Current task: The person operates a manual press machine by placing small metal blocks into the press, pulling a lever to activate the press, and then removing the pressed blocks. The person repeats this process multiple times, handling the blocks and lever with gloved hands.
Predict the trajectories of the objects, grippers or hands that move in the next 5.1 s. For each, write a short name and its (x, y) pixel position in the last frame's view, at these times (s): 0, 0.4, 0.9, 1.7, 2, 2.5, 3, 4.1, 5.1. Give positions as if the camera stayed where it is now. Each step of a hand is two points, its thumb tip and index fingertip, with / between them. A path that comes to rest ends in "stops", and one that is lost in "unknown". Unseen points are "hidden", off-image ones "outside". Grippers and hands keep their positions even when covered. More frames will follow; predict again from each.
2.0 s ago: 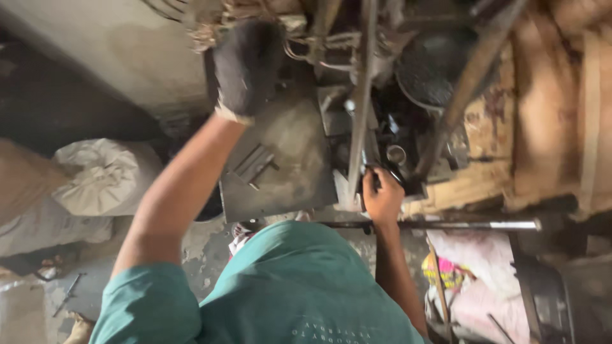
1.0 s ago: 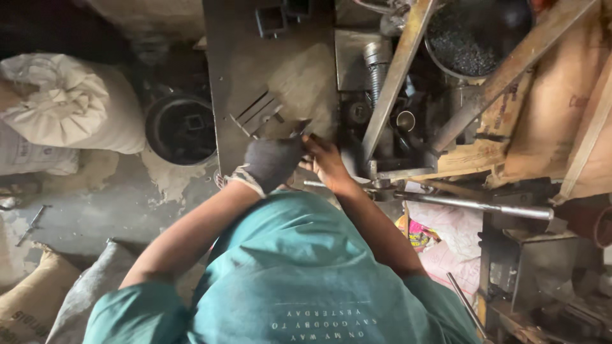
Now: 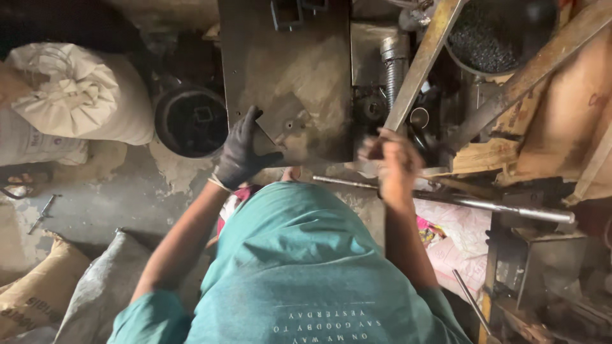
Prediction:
steel mold block: (280, 129) (300, 92) (366, 39) (385, 39) (388, 39) (393, 38) (376, 27) stops
long steel vise handle bar: (445, 198) (445, 198) (445, 198) (445, 198) (445, 198) (448, 202) (461, 195) (400, 179) (396, 176)
small dark metal insert: (371, 148) (415, 144) (427, 135) (404, 49) hidden hidden hidden hidden hidden
left hand: (278, 154)/(252, 104) (306, 115)/(279, 85) (360, 58)/(341, 23) (374, 41)/(370, 35) (384, 38)/(377, 36) (399, 39)/(394, 33) (355, 57)/(355, 34) (273, 150)/(272, 134) (299, 197)/(286, 193)
right hand: (389, 146)/(383, 132) (408, 136)/(414, 132) (419, 128)/(419, 126) (401, 51)/(397, 46) (430, 37)/(428, 37) (421, 182)/(425, 172) (480, 228)/(489, 220) (397, 190)/(379, 189) (519, 147)/(512, 141)

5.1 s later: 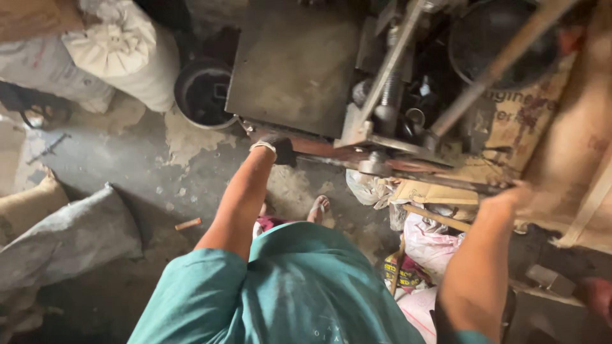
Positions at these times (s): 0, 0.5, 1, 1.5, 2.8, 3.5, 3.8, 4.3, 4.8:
long steel vise handle bar: (392, 172) (345, 164) (357, 173) (358, 169) (362, 176) (364, 176) (367, 178) stops
press control lever: (497, 150) (497, 150) (531, 185) (496, 131) (508, 111) (512, 110) (517, 110) stops
left hand: (294, 167)/(283, 162) (268, 152)/(259, 141) (278, 161)/(270, 154) (285, 169)/(270, 158) (288, 168)/(275, 161) (290, 166)/(277, 160) (289, 164)/(277, 162) (288, 163)/(276, 163) (294, 163)/(283, 161)
right hand: (523, 172)/(516, 165) (467, 186)/(459, 174) (516, 173)/(521, 170) (485, 128)/(491, 118) (497, 105)/(500, 102) (500, 104)/(502, 101) (504, 104)/(506, 101) stops

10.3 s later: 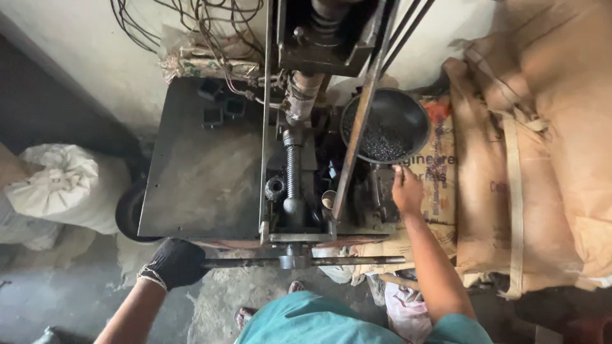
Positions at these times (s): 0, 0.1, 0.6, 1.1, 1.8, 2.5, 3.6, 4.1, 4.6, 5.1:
long steel vise handle bar: (294, 262) (295, 262) (295, 258) (295, 251) (289, 252) (297, 265) (293, 271) (296, 275) (297, 278) (300, 273)
press control lever: (401, 175) (403, 174) (407, 176) (407, 207) (405, 222) (409, 232) hidden hidden (413, 218) (413, 218)
small dark scoop: hidden hidden hidden hidden hidden hidden (398, 129) (382, 115) (379, 132) (391, 137)
left hand: (206, 267)/(198, 265) (207, 266)/(199, 264) (209, 261)/(202, 259) (212, 258)/(202, 251) (205, 258)/(197, 251) (209, 266)/(201, 263) (211, 268)/(201, 268) (211, 275)/(203, 276) (211, 276)/(203, 278) (213, 271)/(206, 271)
right hand: (398, 168)/(395, 166) (400, 167)/(397, 165) (404, 167)/(401, 166) (405, 204)/(406, 199) (409, 218)/(407, 215) (416, 225)/(406, 227) (399, 128)/(402, 122) (384, 120)/(386, 118) (380, 130)/(384, 127) (387, 134)/(394, 138)

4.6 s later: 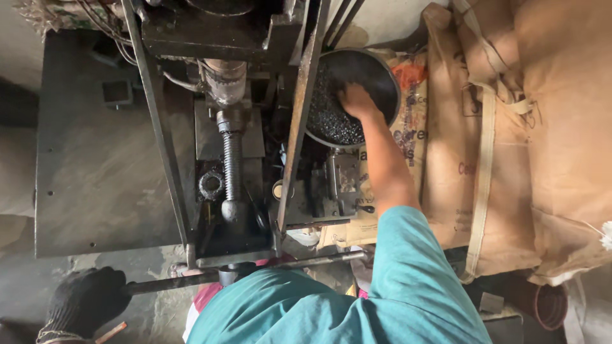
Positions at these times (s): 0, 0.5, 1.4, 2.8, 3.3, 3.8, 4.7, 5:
long steel vise handle bar: (237, 274) (241, 269) (238, 268) (214, 269) (217, 266) (219, 263) (234, 259) (231, 259)
press control lever: (366, 208) (366, 208) (366, 208) (366, 208) (366, 208) (365, 191) (362, 161) (364, 161)
small dark scoop: (339, 92) (350, 101) (441, 55) hidden hidden hidden hidden hidden
left hand: (127, 288)/(118, 291) (129, 282)/(121, 282) (127, 282)/(123, 277) (103, 278)/(104, 265) (105, 276)/(106, 264) (104, 288)/(107, 269) (118, 277)/(113, 270) (117, 274)/(113, 267)
right hand: (340, 90)/(346, 86) (345, 98)/(354, 103) (470, 40)/(465, 36) unknown

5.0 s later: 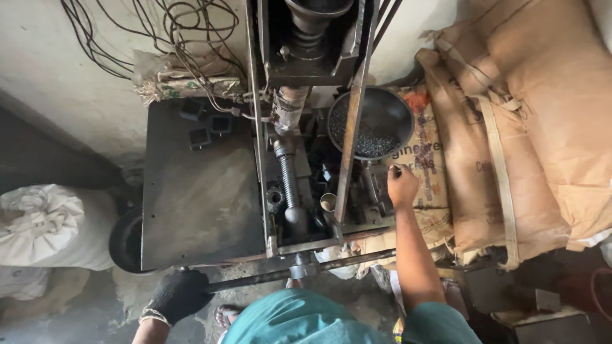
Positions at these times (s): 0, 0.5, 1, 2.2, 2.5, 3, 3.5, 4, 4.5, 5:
long steel vise handle bar: (300, 270) (297, 275) (301, 272) (309, 276) (308, 275) (312, 273) (331, 267) (340, 264) (324, 260) (354, 266)
press control lever: (396, 172) (397, 173) (395, 175) (405, 211) (405, 211) (405, 211) (405, 211) (405, 211) hidden hidden
left hand: (209, 293)/(203, 287) (204, 301)/(198, 295) (211, 297)/(207, 290) (212, 306)/(207, 300) (218, 303)/(209, 299) (221, 296)/(217, 292) (235, 283)/(237, 270) (189, 259)/(193, 252) (196, 253)/(201, 247) (197, 254)/(202, 247)
right hand: (392, 166)/(394, 166) (394, 169)/(397, 167) (391, 167)/(395, 168) (413, 228)/(409, 232) (412, 238)/(407, 252) (429, 231)/(418, 242) (417, 245)/(377, 252) (242, 282)/(254, 277) (372, 230)/(368, 229) (403, 248)/(412, 242)

